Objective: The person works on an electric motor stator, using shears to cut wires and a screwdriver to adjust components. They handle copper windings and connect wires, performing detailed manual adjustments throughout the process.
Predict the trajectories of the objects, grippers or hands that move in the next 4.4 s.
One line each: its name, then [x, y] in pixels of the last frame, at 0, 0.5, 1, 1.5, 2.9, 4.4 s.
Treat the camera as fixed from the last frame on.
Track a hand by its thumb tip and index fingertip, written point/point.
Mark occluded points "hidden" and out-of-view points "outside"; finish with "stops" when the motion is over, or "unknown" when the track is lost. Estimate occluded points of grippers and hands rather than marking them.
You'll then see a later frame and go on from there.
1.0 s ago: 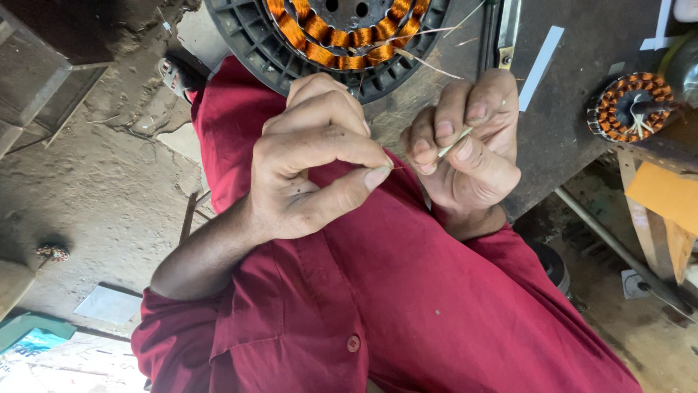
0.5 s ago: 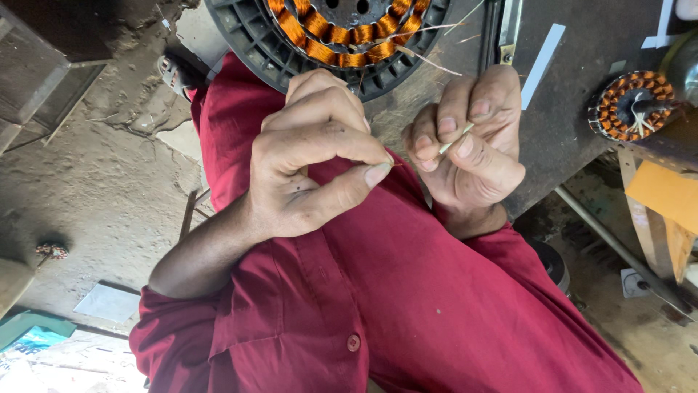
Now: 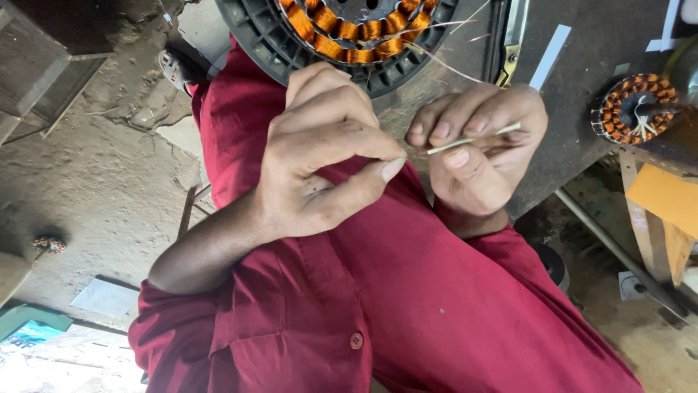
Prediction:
copper-wound stator on grey plastic base: [356, 7] [356, 7] [356, 7] [356, 7] [374, 0] outside
thin cream insulating sleeve: [473, 139] [445, 150] [455, 151] [442, 149] [389, 103] hidden
left hand: [390, 168]/[392, 157] [404, 171]/[391, 150] [402, 152]/[400, 146] [392, 132]/[404, 128] [399, 118]/[387, 114] [365, 94]/outside
right hand: [456, 151]/[481, 124] [423, 150]/[450, 143] [428, 147]/[472, 133] [422, 140]/[504, 95] [424, 220]/[431, 215] [423, 97]/[429, 75]

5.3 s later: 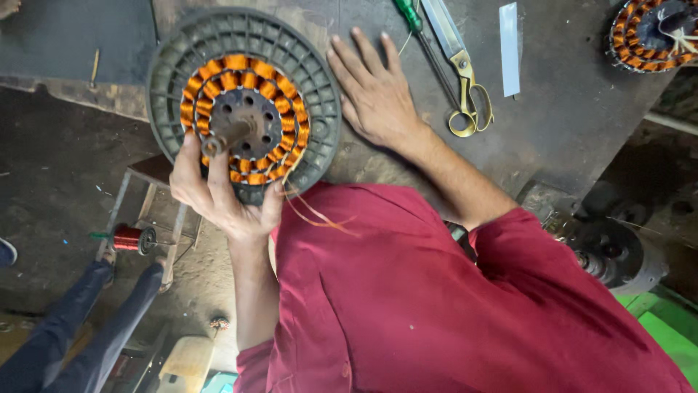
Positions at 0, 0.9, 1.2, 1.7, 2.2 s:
right hand: [344, 101]/[331, 51] [419, 98]/[407, 73] [392, 160]/[399, 118] [379, 86]/[364, 51] [335, 66]/[320, 16]

